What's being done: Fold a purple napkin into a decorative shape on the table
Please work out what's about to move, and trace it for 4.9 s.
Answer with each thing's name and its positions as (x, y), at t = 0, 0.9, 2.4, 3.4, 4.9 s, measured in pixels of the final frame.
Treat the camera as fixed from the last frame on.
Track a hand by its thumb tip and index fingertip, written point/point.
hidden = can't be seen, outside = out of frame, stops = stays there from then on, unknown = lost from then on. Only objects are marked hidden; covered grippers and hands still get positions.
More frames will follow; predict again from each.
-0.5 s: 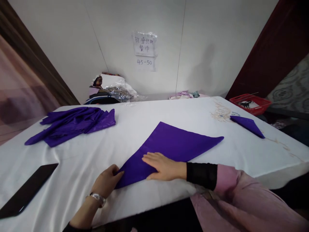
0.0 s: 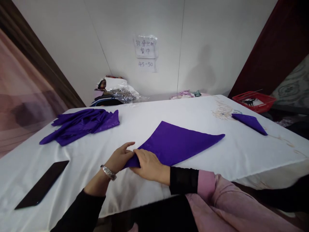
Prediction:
purple triangular napkin: (171, 144) (182, 141) (187, 140) (182, 139) (184, 137)
left hand: (136, 152)/(136, 143) (159, 121)/(162, 127) (164, 122)/(164, 120) (162, 122)/(162, 121) (197, 155)/(198, 145)
right hand: (132, 169)/(132, 153) (172, 132)/(171, 125) (211, 130)/(211, 128) (214, 133)/(217, 137) (218, 136)/(221, 136)

